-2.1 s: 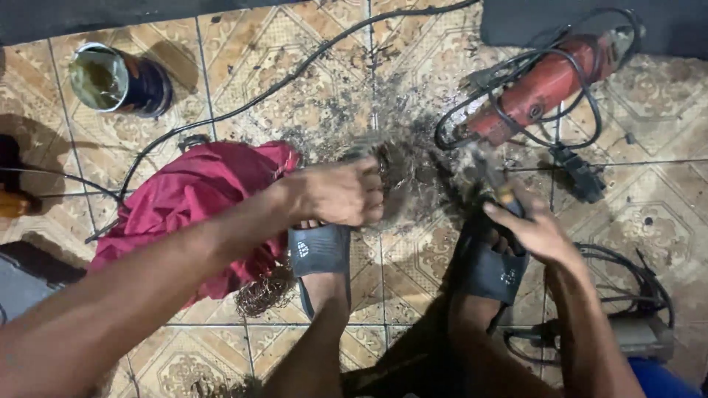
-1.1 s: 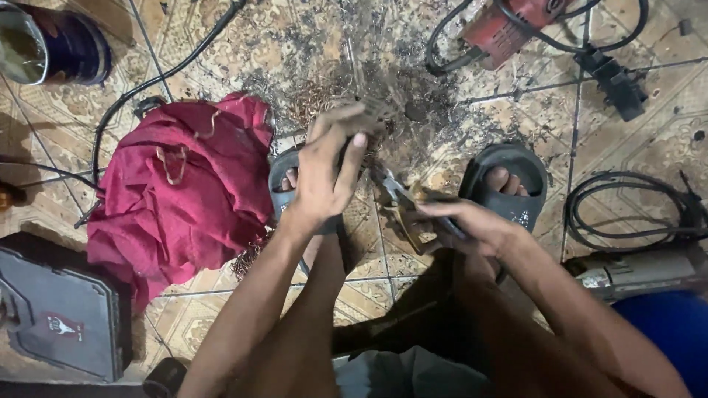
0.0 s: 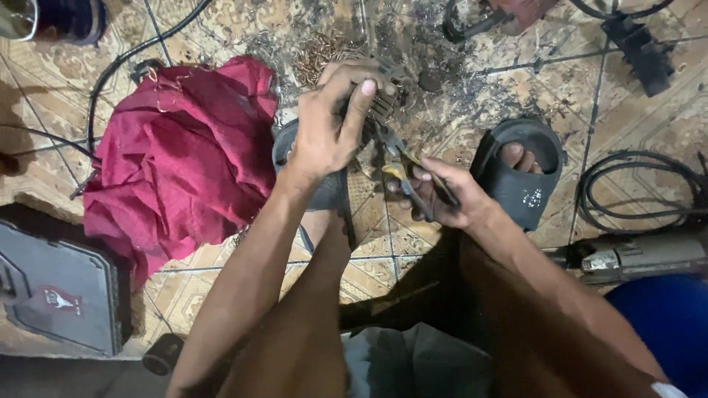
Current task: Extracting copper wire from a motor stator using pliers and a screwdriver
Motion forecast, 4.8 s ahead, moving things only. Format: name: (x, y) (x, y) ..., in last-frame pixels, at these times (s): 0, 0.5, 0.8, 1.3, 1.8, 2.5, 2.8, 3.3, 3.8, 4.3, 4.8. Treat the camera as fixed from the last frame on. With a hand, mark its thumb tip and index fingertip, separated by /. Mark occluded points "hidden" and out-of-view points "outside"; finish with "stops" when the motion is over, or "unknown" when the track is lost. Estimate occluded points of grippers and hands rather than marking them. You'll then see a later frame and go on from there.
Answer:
slotted metal motor stator with copper wire: (363, 88) (361, 93) (365, 90) (372, 81) (362, 64) (357, 97) stops
left hand: (368, 90)/(387, 90) (373, 93)/(387, 90) (373, 89)/(388, 87) (382, 72)/(394, 74) (401, 36)/(407, 29) (361, 114)/(377, 110) (359, 114)/(380, 113) (361, 111)/(380, 111) (362, 112)/(379, 112) (364, 106)/(376, 103) (362, 100)/(377, 97)
right hand: (421, 163)/(401, 193) (408, 190)/(404, 169) (394, 186)/(402, 197) (408, 201)/(408, 176) (412, 184)/(432, 195) (432, 187)/(421, 180) (419, 186)/(412, 184) (408, 156)/(425, 176) (415, 160)/(413, 175) (390, 173)/(389, 181) (414, 195)/(419, 195)

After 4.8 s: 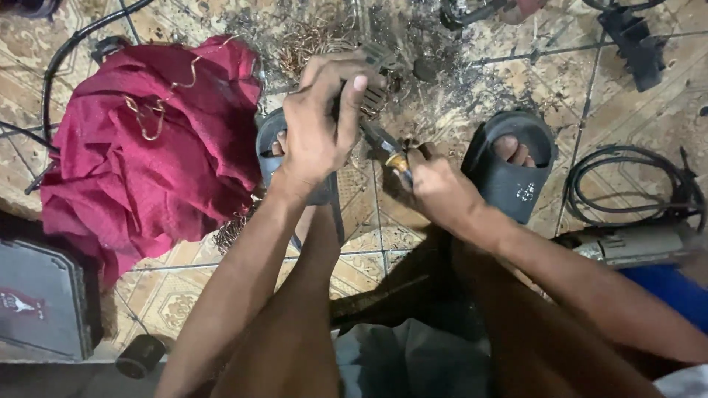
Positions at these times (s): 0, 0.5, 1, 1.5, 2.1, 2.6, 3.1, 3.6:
slotted metal motor stator with copper wire: (354, 75) (358, 74) (351, 74) (352, 79) (352, 74) (367, 78) (368, 81) (373, 87)
pliers with yellow and black handles: (395, 159) (397, 163) (413, 173) (408, 152) (399, 150) (406, 164) (411, 175) (432, 194)
left hand: (360, 82)/(375, 80) (362, 75)/(375, 76) (363, 80)/(375, 75) (351, 111)/(368, 102) (355, 98)/(376, 91) (371, 106)/(385, 97) (381, 104)/(393, 93) (416, 100)/(403, 84)
right hand: (406, 187)/(411, 187) (395, 185)/(403, 188) (410, 180)/(426, 164) (404, 139)/(407, 153) (395, 181)/(404, 163) (393, 183)/(387, 179) (397, 185)/(396, 183) (431, 205)/(425, 203)

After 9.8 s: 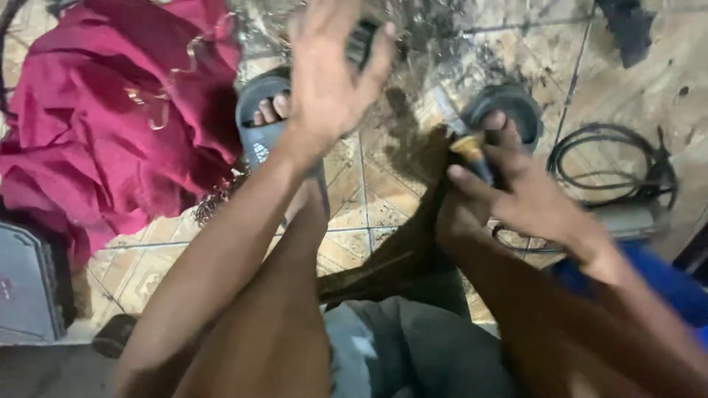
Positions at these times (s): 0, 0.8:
pliers with yellow and black handles: (465, 144) (433, 102)
right hand: (454, 168)/(457, 142) (431, 122)/(454, 102)

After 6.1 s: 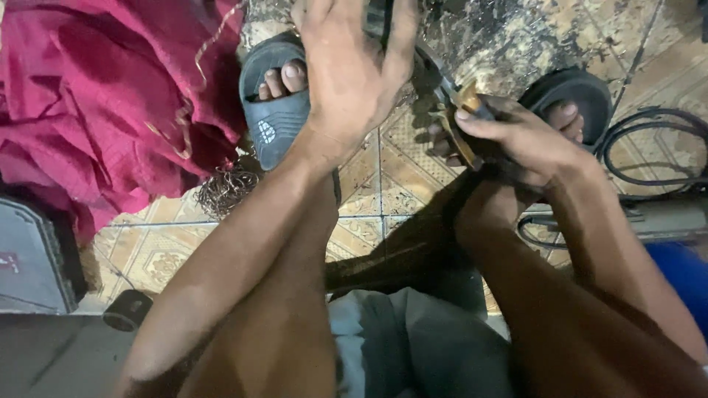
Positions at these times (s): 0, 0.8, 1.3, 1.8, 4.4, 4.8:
pliers with yellow and black handles: (458, 108) (465, 114) (461, 108) (446, 113) (451, 125) (502, 151)
right hand: (455, 120)/(472, 99) (467, 124)/(458, 123) (457, 131)/(469, 107) (447, 122)/(445, 120) (445, 160)/(462, 168) (494, 175)/(490, 165)

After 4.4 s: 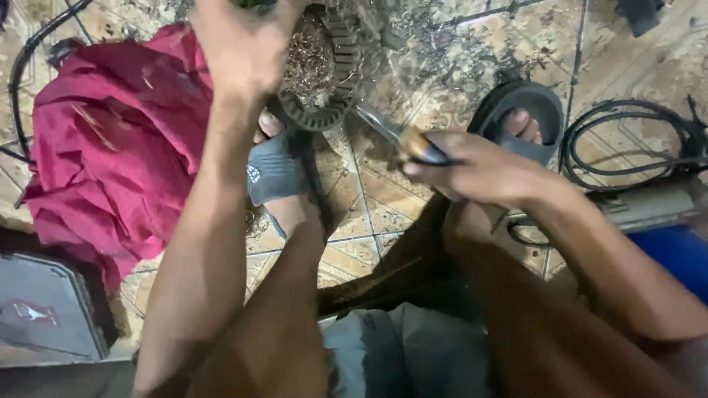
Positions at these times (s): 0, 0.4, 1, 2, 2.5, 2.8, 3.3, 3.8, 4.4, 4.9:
slotted metal motor stator with copper wire: hidden hidden (231, 64) (296, 49) (315, 56) (303, 55) (279, 53) (272, 55) (280, 53) (295, 69)
pliers with yellow and black handles: (409, 142) (464, 157) (462, 152) (460, 153) (387, 97) (430, 172) (415, 115) (404, 99) (397, 102) (400, 95)
right hand: (408, 174)/(428, 179) (459, 181)/(458, 172) (462, 174)/(466, 147) (457, 174)/(464, 156) (415, 115)/(407, 91) (454, 195)/(444, 171) (412, 134)/(427, 132) (400, 119)/(414, 134) (388, 128)/(416, 136) (394, 119)/(419, 130)

